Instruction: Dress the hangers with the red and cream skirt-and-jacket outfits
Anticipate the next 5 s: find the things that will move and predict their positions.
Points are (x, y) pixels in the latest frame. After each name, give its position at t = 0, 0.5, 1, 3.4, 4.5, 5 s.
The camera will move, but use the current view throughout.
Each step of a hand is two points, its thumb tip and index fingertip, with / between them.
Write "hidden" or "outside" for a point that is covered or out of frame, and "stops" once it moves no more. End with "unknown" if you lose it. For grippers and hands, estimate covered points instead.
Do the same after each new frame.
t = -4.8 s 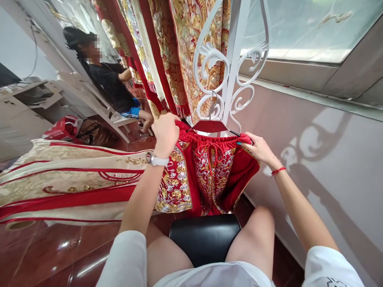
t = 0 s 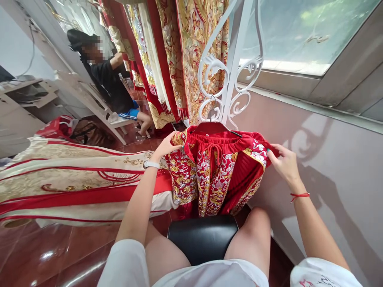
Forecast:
red embroidered jacket: (183, 175) (196, 160) (201, 164) (205, 167) stops
left hand: (184, 147)/(182, 135) (180, 145)/(179, 137) (178, 144)/(177, 132) (174, 141)/(174, 138) stops
right hand: (266, 152)/(264, 148) (280, 130)/(273, 123) (262, 148)/(255, 130) unknown

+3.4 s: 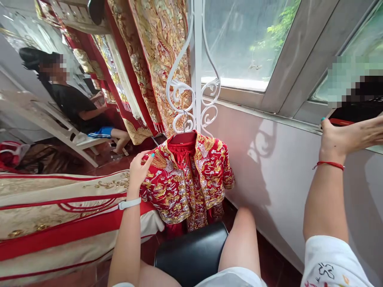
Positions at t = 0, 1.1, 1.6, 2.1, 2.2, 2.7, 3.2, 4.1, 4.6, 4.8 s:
red embroidered jacket: (187, 177) (187, 177) (187, 175) (186, 174) (186, 175) (187, 174) (188, 172) (193, 173) stops
left hand: (151, 156)/(152, 153) (151, 156)/(151, 153) (151, 156)/(151, 153) (151, 156)/(151, 153) (151, 156)/(151, 154) (154, 171)/(143, 166) (183, 189)/(179, 180) (196, 214)/(192, 215) (196, 234)/(194, 233) (198, 237)/(195, 234)

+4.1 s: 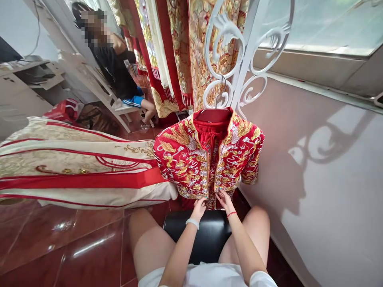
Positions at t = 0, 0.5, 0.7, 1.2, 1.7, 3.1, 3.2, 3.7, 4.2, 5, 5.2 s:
left hand: (207, 198)/(202, 197) (203, 215)/(202, 214) (205, 220)/(202, 216) (206, 219)/(203, 207) (207, 216)/(202, 205) (209, 202)/(203, 195) (209, 201)/(204, 195) (208, 202)/(205, 198) (210, 204)/(208, 201) unknown

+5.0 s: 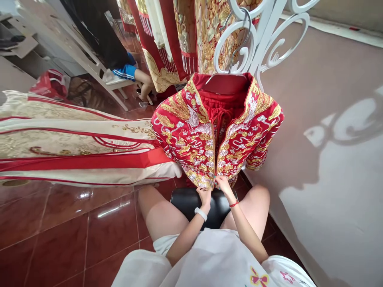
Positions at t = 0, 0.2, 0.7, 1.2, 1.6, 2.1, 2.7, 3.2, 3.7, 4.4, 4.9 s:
right hand: (215, 178)/(216, 182) (214, 182)/(217, 188) (215, 173)/(216, 178) (217, 164)/(218, 170) (220, 128)/(220, 135) (247, 111)/(242, 120) (285, 98)/(278, 98) (269, 125)/(273, 110) (242, 148)/(248, 137) (237, 155)/(254, 148) unknown

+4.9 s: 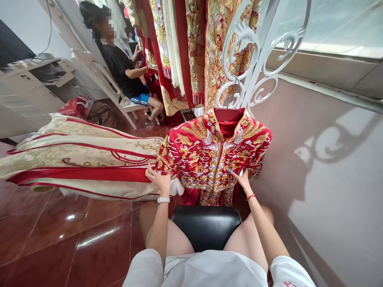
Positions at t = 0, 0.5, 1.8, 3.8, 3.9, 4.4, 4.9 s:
red embroidered jacket: (218, 153) (227, 153) (230, 151) (218, 162) stops
cream skirt with red trim: (95, 159) (94, 160) (87, 170) (71, 177) stops
wooden hanger with black arms: hidden hidden hidden hidden (302, 1) (222, 148) (233, 145)
left hand: (168, 170)/(152, 164) (169, 177)/(164, 163) (144, 185)/(142, 174) (157, 184)/(154, 175) (155, 173)/(147, 159) (187, 160)/(193, 155) (191, 155)/(200, 149)

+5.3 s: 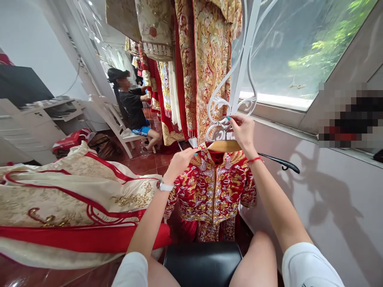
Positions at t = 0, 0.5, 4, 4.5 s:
cream skirt with red trim: (81, 206) (81, 206) (185, 262) (178, 251)
wooden hanger with black arms: (224, 146) (214, 146) stops
left hand: (193, 155)/(199, 151) (185, 154)/(190, 151) outside/(171, 280) (199, 218)/(207, 216)
right hand: (227, 118)/(225, 119) (215, 120)/(216, 118) (241, 203)/(237, 193) (222, 245)/(215, 226)

